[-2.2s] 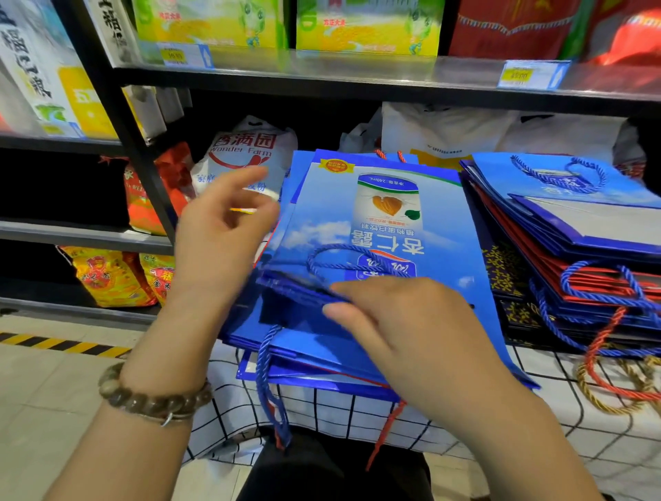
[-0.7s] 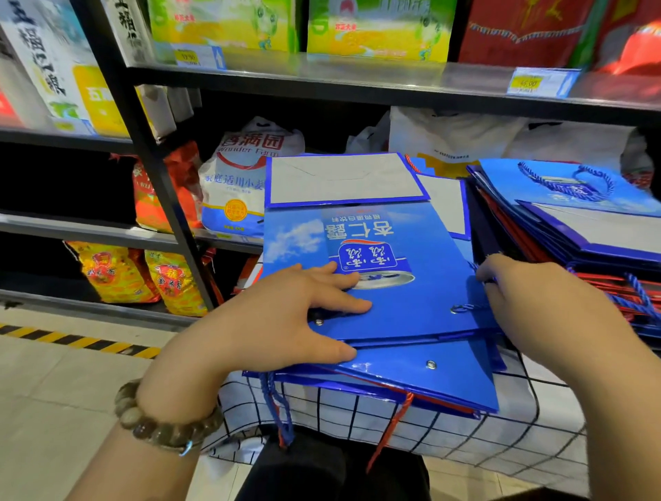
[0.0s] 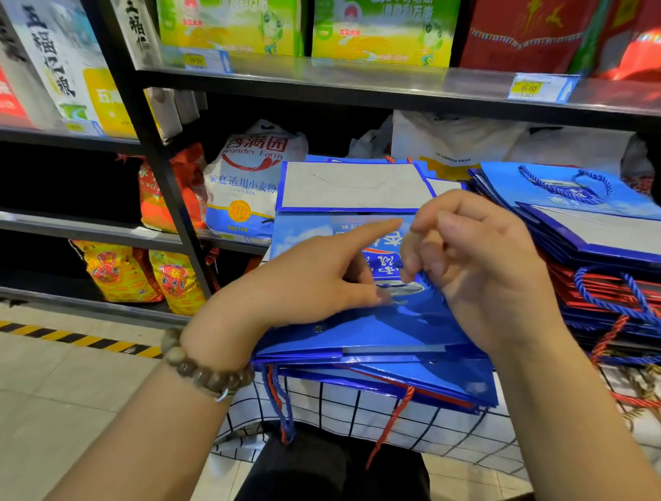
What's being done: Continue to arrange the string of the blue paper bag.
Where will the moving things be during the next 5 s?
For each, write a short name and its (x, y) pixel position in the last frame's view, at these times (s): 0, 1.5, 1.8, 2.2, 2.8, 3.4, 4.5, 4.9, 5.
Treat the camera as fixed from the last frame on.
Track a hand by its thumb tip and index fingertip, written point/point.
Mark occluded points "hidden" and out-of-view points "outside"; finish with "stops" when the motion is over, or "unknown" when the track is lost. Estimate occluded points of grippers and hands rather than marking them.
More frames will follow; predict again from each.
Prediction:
blue paper bag with rope handles: (364, 246) (372, 243) (370, 247) (369, 251) (371, 247) (375, 246) (394, 232) (402, 146) (405, 115)
left hand: (394, 293)/(420, 247) (343, 248)/(342, 271) (335, 279)/(334, 289) (334, 315)/(330, 324) (344, 298)/(368, 258) (344, 300)/(359, 278) (334, 287)/(353, 246) unknown
right hand: (434, 222)/(420, 230) (312, 282)/(331, 295) (320, 291)/(331, 292) (358, 354)/(356, 331) (348, 315)/(364, 322) (341, 338)/(353, 349) (382, 285)/(370, 272) unknown

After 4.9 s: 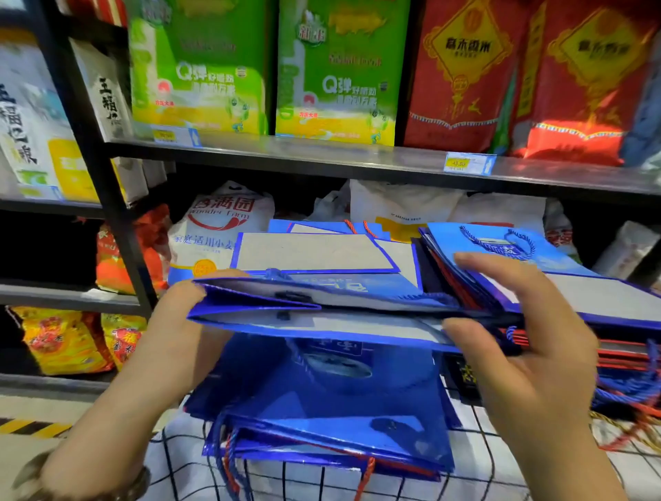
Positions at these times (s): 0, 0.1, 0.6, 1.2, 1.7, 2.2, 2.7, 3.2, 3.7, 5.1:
blue paper bag with rope handles: (344, 233) (345, 210) (345, 108) (549, 223) (548, 275) (519, 277) (523, 270) stops
blue paper bag with rope handles: (330, 372) (330, 372) (330, 372) (330, 372) (330, 372) (330, 372) (330, 372) (355, 322) (329, 298) (304, 344)

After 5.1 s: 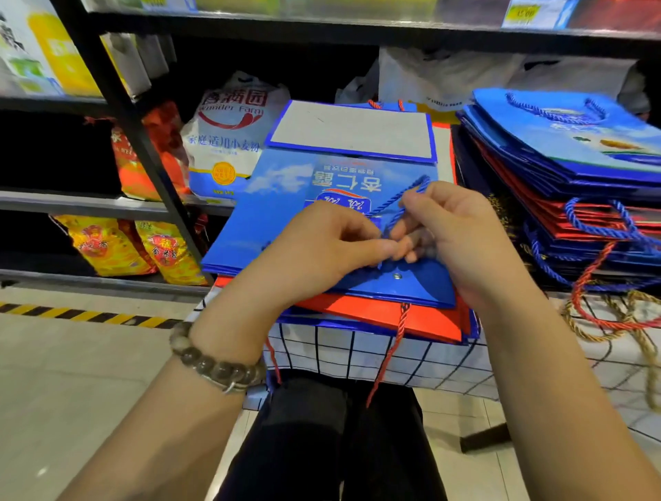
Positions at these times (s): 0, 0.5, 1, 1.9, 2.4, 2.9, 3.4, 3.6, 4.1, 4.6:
blue paper bag with rope handles: (336, 201) (343, 197) (344, 196) (346, 189) (345, 193) (348, 190) (348, 186) (354, 182) (389, 109) (348, 72)
left hand: (397, 246)/(377, 267) (395, 245)/(407, 213) (389, 282)/(382, 255) (399, 261)/(388, 266) (384, 290)/(374, 304) (422, 235)/(400, 253) (409, 213)/(413, 196) (429, 286)/(418, 217) (340, 143)/(371, 64) (353, 165)/(327, 91)
right hand: (398, 193)/(406, 212) (404, 240)/(405, 220) (415, 251)/(409, 254) (408, 259)/(423, 276) (414, 260)/(411, 277) (425, 267)/(432, 265) (429, 279)/(430, 271) (452, 239)/(449, 239) (464, 180)/(509, 123) (347, 237)/(351, 124)

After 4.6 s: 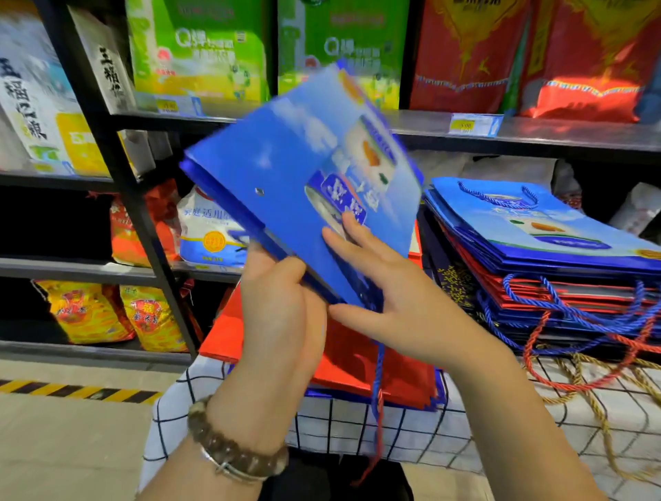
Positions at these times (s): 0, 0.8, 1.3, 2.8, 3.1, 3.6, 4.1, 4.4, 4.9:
blue paper bag with rope handles: (320, 186) (334, 239) (342, 246) (347, 246) (348, 247) (348, 253) (348, 251) (349, 254) (352, 256)
left hand: (326, 252)/(305, 196) (392, 337)/(379, 338) (321, 200)/(313, 241) (301, 268)/(302, 260) (301, 275)/(306, 270) (303, 299)/(322, 306) (340, 303)/(345, 306) (318, 286)/(324, 282) (284, 269)/(291, 263)
right hand: (322, 311)/(324, 221) (361, 308)/(353, 285) (366, 266)/(367, 280) (317, 305)/(319, 285) (319, 291)/(320, 286) (326, 279)/(330, 291) (333, 277)/(328, 283) (324, 290)/(329, 298) (323, 307)/(330, 316)

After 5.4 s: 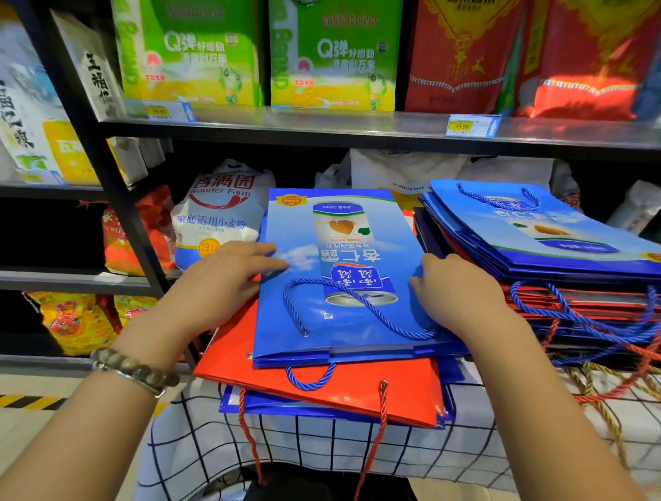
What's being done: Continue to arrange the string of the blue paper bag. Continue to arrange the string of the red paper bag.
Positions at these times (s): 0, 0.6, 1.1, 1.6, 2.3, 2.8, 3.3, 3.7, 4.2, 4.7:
blue paper bag with rope handles: (349, 269) (328, 151) (387, 149) (543, 204) (521, 234) (514, 247) (516, 223) stops
red paper bag with rope handles: (341, 382) (341, 382) (341, 382) (341, 382) (341, 382) (341, 382) (341, 382) (344, 295) (323, 284) (325, 282)
left hand: (263, 275)/(287, 256) (234, 148)/(239, 147) (345, 115)/outside (499, 172)/(468, 148) (528, 229)/(503, 215) (518, 246)/(493, 230) (416, 242)/(412, 213) (341, 303)/(330, 256) (391, 422)/(415, 368) (391, 330)/(380, 331)
right hand: (415, 272)/(427, 263) (406, 208)/(405, 192) (470, 91)/(506, 61) (582, 174)/(635, 173) (526, 224)/(539, 233) (523, 248)/(518, 233) (439, 228)/(429, 217) (333, 268)/(347, 245) (331, 244)/(346, 238) (376, 326)/(394, 352)

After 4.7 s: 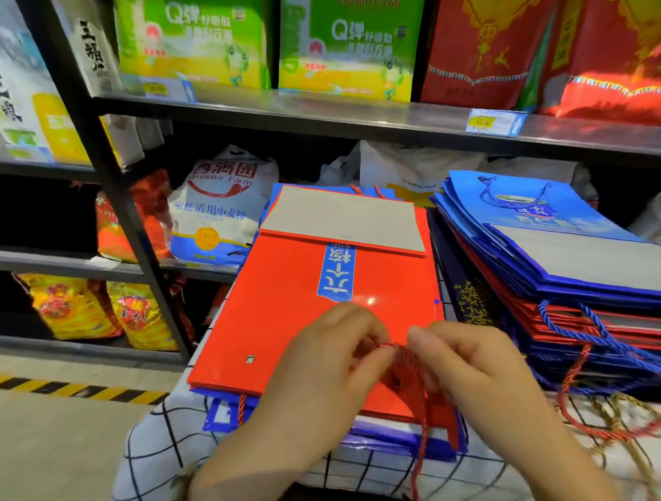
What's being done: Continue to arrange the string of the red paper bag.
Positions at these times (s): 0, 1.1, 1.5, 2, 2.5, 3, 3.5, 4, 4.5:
red paper bag with rope handles: (330, 294) (303, 315) (348, 313) (347, 312) (345, 311) (342, 314) (339, 315) (352, 310) (356, 307)
left hand: (405, 353)/(391, 353) (286, 279)/(282, 295) (296, 363)/(313, 348) (305, 426)/(281, 393) (290, 337)/(254, 366) (284, 409)/(283, 388) (270, 346)/(259, 361) (289, 368)/(275, 379) (301, 330)/(284, 330)
right hand: (390, 351)/(406, 380) (291, 357)/(294, 374) (320, 347)/(317, 340) (296, 354)/(302, 353) (290, 372)/(293, 372) (287, 374)/(270, 366) (308, 351)/(271, 312) (314, 346)/(279, 325) (309, 382)/(317, 380)

